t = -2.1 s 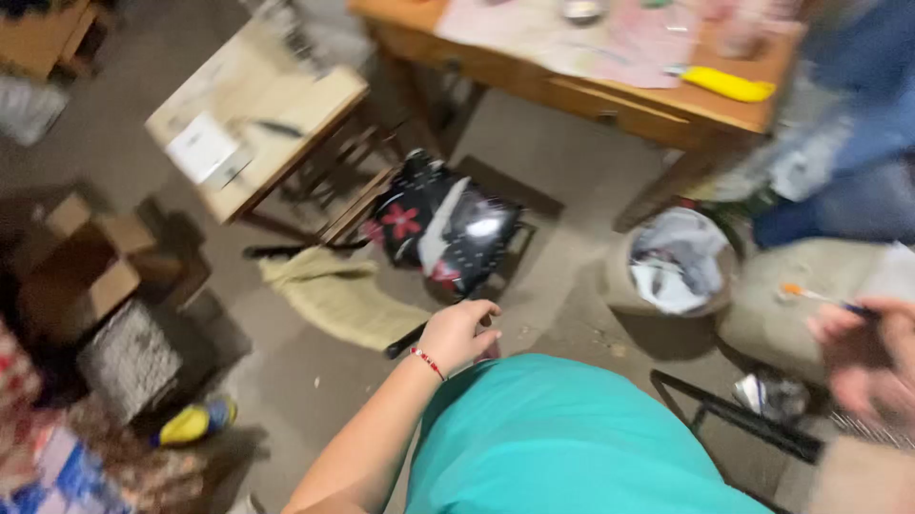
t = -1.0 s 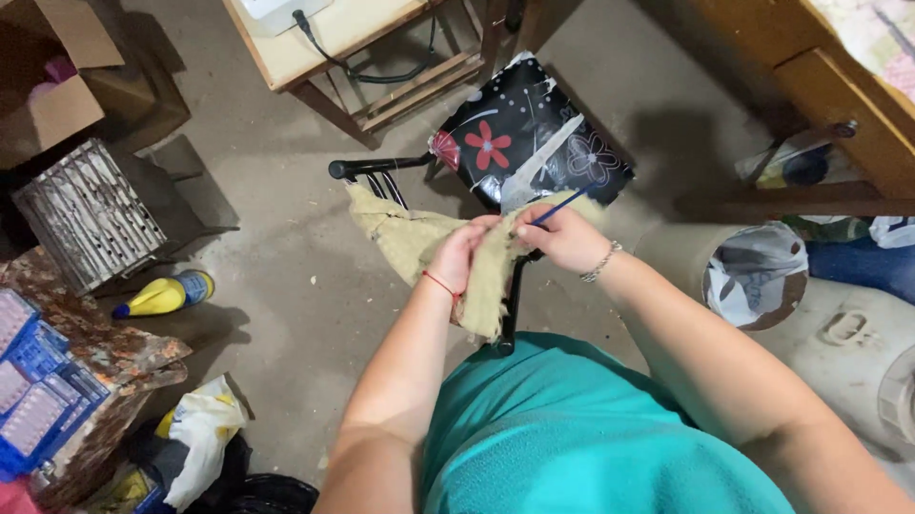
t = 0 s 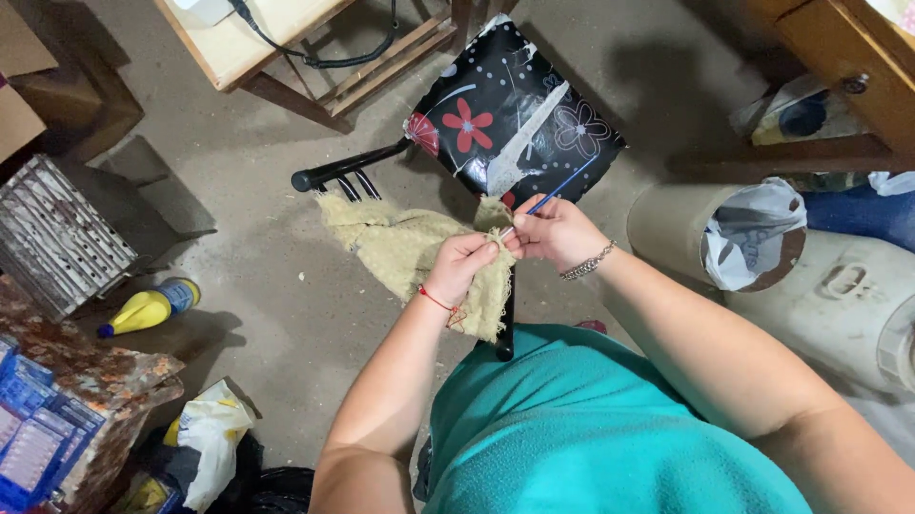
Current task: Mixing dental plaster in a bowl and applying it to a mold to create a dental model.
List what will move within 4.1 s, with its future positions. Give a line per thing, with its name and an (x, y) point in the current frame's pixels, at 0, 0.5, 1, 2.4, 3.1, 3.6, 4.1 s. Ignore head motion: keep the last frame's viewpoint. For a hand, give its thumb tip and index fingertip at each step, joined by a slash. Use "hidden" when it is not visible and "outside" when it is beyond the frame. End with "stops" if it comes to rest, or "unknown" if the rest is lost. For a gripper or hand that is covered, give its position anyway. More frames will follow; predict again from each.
blue-handled paintbrush: (550, 196) (593, 185) (900, 253) (845, 136) hidden hidden hidden
beige frayed cloth: (415, 253) (406, 246) (345, 224) (345, 224) hidden hidden hidden
yellow utility knife: outside outside outside (870, 124) hidden hidden hidden
wooden desk drawer: (855, 79) (855, 79) (855, 79) (874, 150) outside stops
left hand: (501, 242)/(495, 258) (503, 248)/(503, 247) (581, 253)/(579, 232) (829, 190)/(788, 197) (872, 82)/(885, 42) outside unknown
right hand: (510, 220)/(511, 217) (561, 198)/(560, 194) (875, 245)/(869, 203) (875, 147)/(888, 123) (832, 285)/(827, 278) outside outside

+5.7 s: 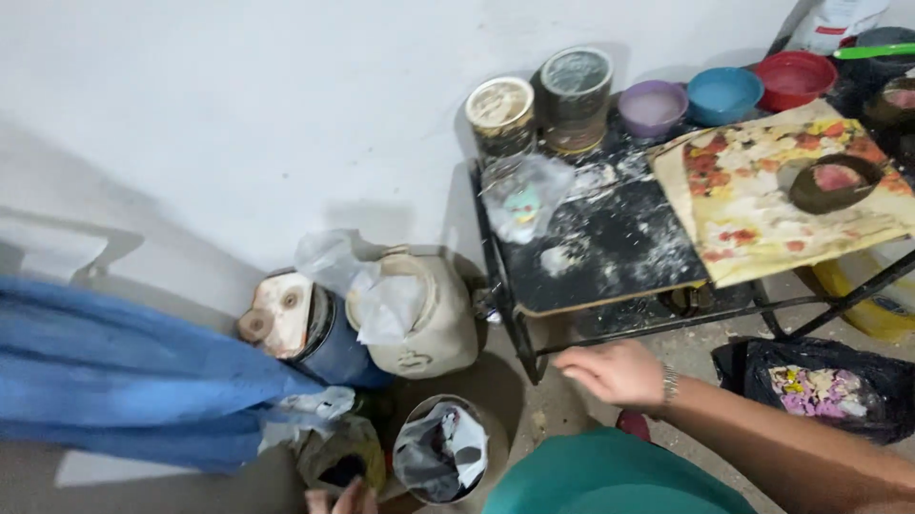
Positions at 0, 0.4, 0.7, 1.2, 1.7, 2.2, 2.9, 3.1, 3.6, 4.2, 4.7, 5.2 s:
white-rimmed canister of cream plaster: (502, 114) (502, 114) (502, 114) (499, 113) (519, 108) outside outside outside outside outside outside outside
left hand: (378, 483)/(360, 466) (508, 331)/(485, 316) (506, 196)/(483, 172) (507, 149)/(484, 139) (523, 169)/(495, 139) (844, 386)/(853, 340) outside outside outside outside outside outside
right hand: (571, 373)/(561, 364) (734, 312)/(712, 293) (797, 330)/(789, 311) unknown

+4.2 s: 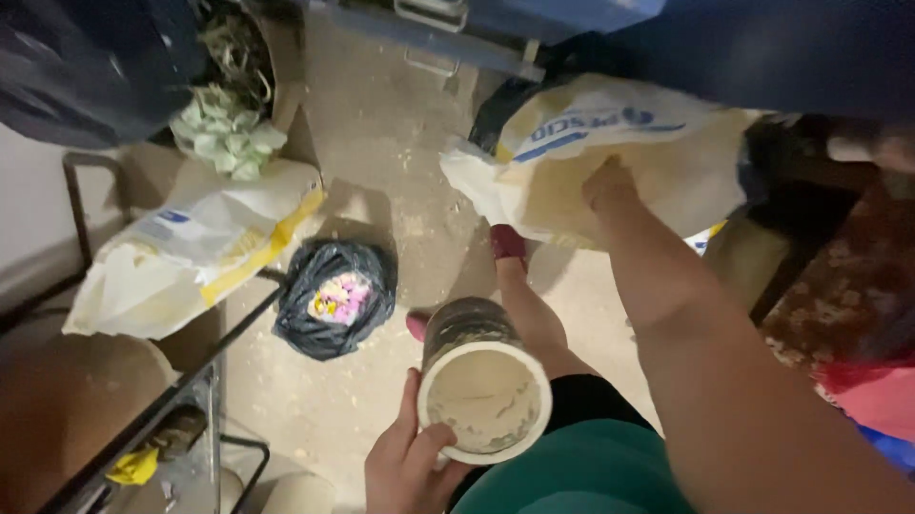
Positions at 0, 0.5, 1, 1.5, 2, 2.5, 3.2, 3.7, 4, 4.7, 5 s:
white-rimmed canister of cream plaster: (480, 391) (474, 353) (469, 354) (490, 361) (512, 381) (556, 266) (751, 486) (756, 477) (651, 414) (518, 364) (511, 354)
clear plastic scoop cup: hidden hidden hidden hidden (571, 192) (671, 198) (860, 439) outside (875, 325) hidden hidden
left hand: (470, 444)/(446, 443) (475, 399)/(448, 395) (468, 400)/(444, 395) (490, 411)/(461, 403) (491, 429)/(475, 423) (526, 315)/(514, 301) outside/(673, 460) (678, 507)/(647, 476) (592, 443)/(569, 434) (504, 410)/(491, 399) (501, 404)/(487, 391)
right hand: (586, 202)/(588, 191) (539, 172)/(555, 172) (526, 177)/(540, 165) (512, 218)/(522, 193) (577, 209)/(585, 189) (683, 217)/(718, 167) outside outside (852, 420)/outside (580, 172)/(582, 147) (580, 205)/(604, 166)

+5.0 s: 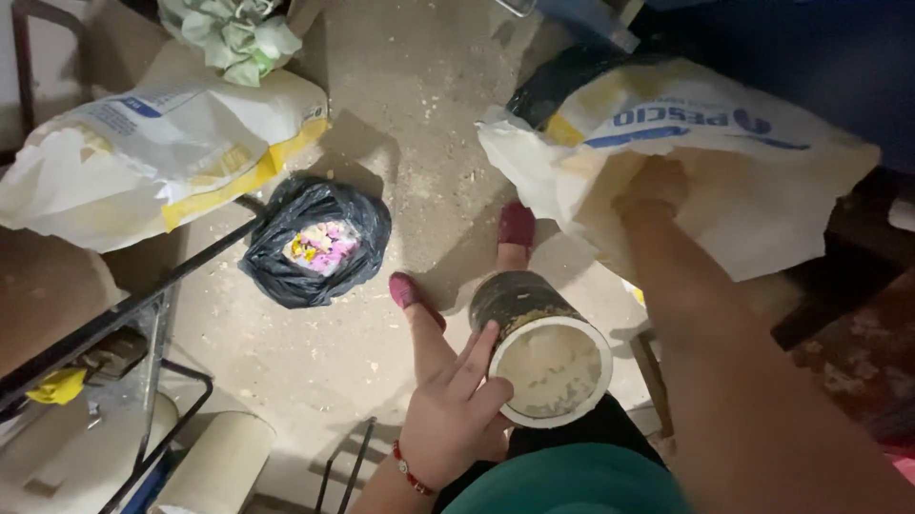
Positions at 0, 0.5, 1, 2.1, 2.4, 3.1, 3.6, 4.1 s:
white-rimmed canister of cream plaster: (545, 363) (546, 376) (578, 360) outside outside (529, 396) (509, 350) (525, 391)
clear plastic scoop cup: hidden hidden (687, 194) hidden hidden hidden hidden (593, 196)
left hand: (513, 414)/(501, 395) (507, 413)/(501, 408) (534, 406)/(523, 398) outside outside (488, 430)/(478, 430) (480, 392)/(465, 386) (490, 434)/(471, 430)
right hand: (621, 201)/(660, 165) (579, 190)/(599, 168) (701, 207)/(740, 191) outside outside (664, 193)/(720, 180) (581, 174)/(598, 173) (601, 198)/(618, 184)

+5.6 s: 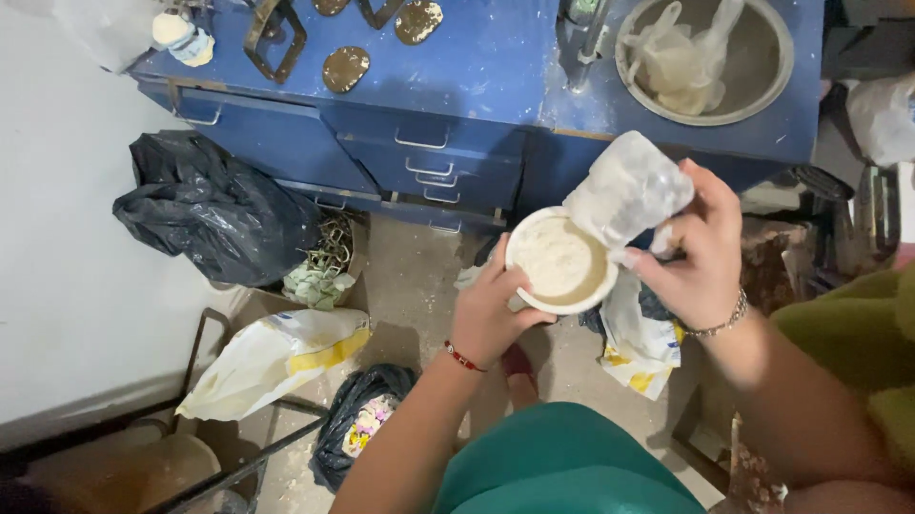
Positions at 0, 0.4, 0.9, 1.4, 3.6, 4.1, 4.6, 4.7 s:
white-rimmed canister of cream plaster: (560, 260) (497, 307) (389, 426) outside hidden hidden outside outside
clear plastic scoop cup: (628, 190) (589, 236) hidden hidden hidden hidden hidden hidden
green plastic spatula: hidden hidden outside outside outside outside (332, 505) outside
left hand: (551, 322)/(518, 300) (484, 351)/(468, 338) (423, 470)/(385, 471) outside unknown
right hand: (627, 253)/(663, 250) (589, 250)/(616, 246) (569, 256)/(575, 260) (437, 359)/(440, 347) outside outside (320, 487)/(327, 482) (296, 487)/(303, 483)

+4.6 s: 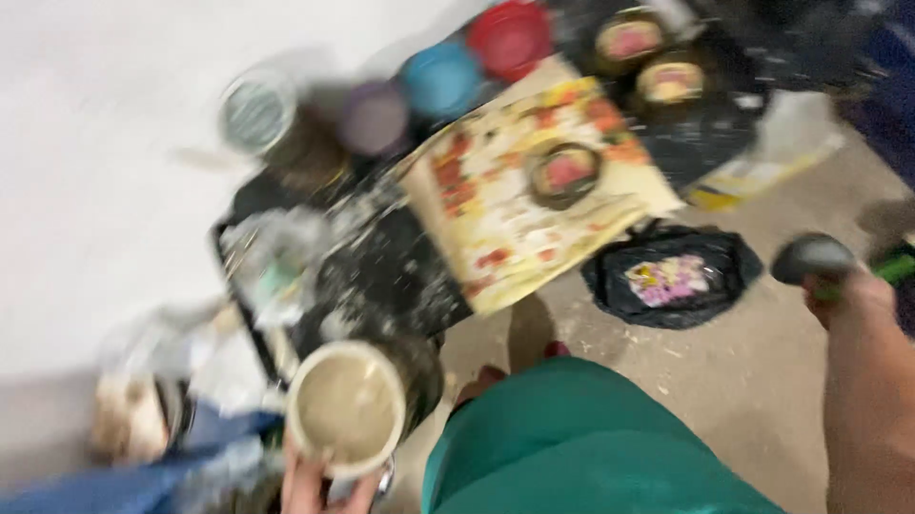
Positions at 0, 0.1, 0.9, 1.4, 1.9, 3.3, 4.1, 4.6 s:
white-rimmed canister of cream plaster: (352, 405) (355, 400) (302, 344) (298, 346) (276, 365) (299, 337) stops
gray mixing bowl: (812, 260) (815, 234) (385, 288) (369, 304) stops
green plastic spatula: (886, 271) (834, 279) (438, 280) (685, 250) (706, 205) (360, 284) (393, 255) (403, 289)
left hand: (381, 461)/(328, 450) (386, 460)/(331, 447) (331, 392)/(290, 388) (338, 396)/(289, 387) (299, 411)/(254, 392) (316, 386)/(275, 361) stops
right hand: (846, 252)/(845, 255) (852, 231)/(821, 237) (455, 304)/(451, 280) (701, 294)/(694, 265) (731, 238)/(739, 268) (360, 261)/(361, 263) (412, 215)/(414, 220) (430, 306)/(427, 297)

